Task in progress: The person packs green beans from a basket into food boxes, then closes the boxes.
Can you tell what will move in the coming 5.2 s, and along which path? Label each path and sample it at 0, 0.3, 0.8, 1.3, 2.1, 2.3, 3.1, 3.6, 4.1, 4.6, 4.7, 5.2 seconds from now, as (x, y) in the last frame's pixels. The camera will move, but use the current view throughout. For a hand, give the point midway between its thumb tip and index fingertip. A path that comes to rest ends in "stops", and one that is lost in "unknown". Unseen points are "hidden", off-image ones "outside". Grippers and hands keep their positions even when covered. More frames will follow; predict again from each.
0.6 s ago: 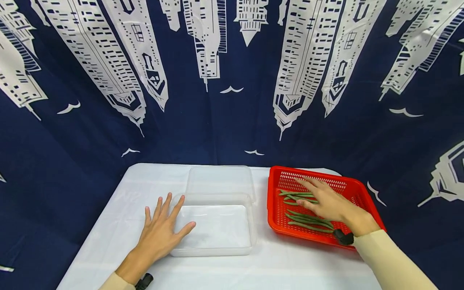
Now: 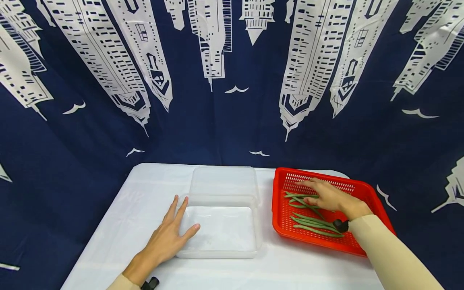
green bean: (304, 196) (304, 196) (305, 197) (305, 198) (301, 194) (293, 194) (254, 193) (239, 197) (231, 200) (229, 200) (229, 200) (230, 218)
right hand: (305, 194) (303, 195) (302, 201) (304, 201) (299, 190) (291, 191) (253, 192) (237, 196) (229, 199) stops

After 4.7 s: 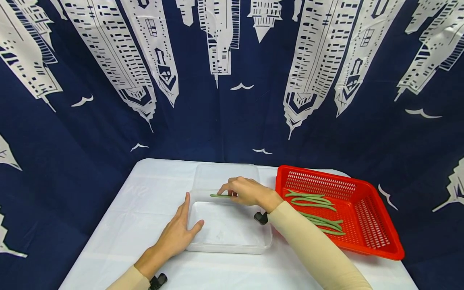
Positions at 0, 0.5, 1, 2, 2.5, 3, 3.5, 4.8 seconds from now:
green bean: (233, 197) (233, 214) stops
right hand: (230, 196) (233, 194) (244, 192) (300, 184) (303, 192) (301, 196) (302, 196) (302, 187)

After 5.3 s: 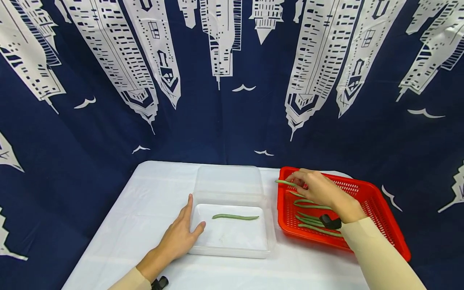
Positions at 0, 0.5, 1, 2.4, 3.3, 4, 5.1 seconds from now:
green bean: (297, 186) (280, 189) (266, 190) (237, 198) (231, 209) stops
right hand: (296, 186) (280, 189) (266, 191) (237, 198) (235, 199) (249, 194) (289, 189)

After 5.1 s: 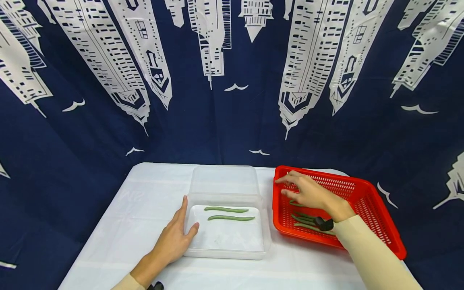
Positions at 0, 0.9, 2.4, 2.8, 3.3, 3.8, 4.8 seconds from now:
green bean: (307, 197) (307, 197) (307, 202) (307, 197) (305, 193) (295, 190) (261, 198)
right hand: (284, 188) (309, 199) (312, 202) (313, 197) (308, 195) (298, 191) (266, 200)

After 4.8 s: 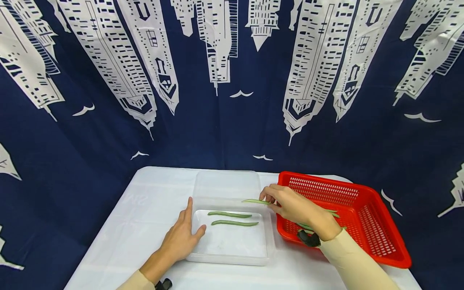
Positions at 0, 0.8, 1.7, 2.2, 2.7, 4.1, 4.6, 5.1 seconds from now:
green bean: (266, 203) (243, 211) (232, 215) (230, 235) stops
right hand: (270, 205) (245, 212) (236, 217) (236, 218) (238, 218) (279, 201) (296, 199) (308, 202)

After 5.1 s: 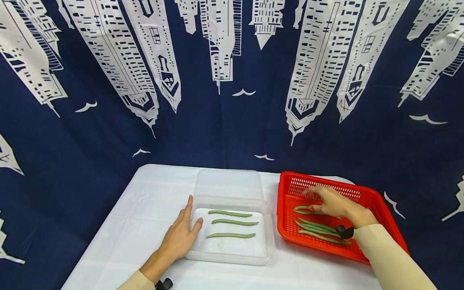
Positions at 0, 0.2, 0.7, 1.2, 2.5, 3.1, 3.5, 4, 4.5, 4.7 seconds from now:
green bean: (313, 209) (313, 209) (314, 209) (315, 212) (309, 205) (306, 204) (299, 202) (274, 206) (254, 213) (248, 214)
right hand: (310, 203) (313, 207) (316, 211) (318, 213) (310, 206) (309, 205) (301, 204) (278, 207) (259, 212) (252, 213)

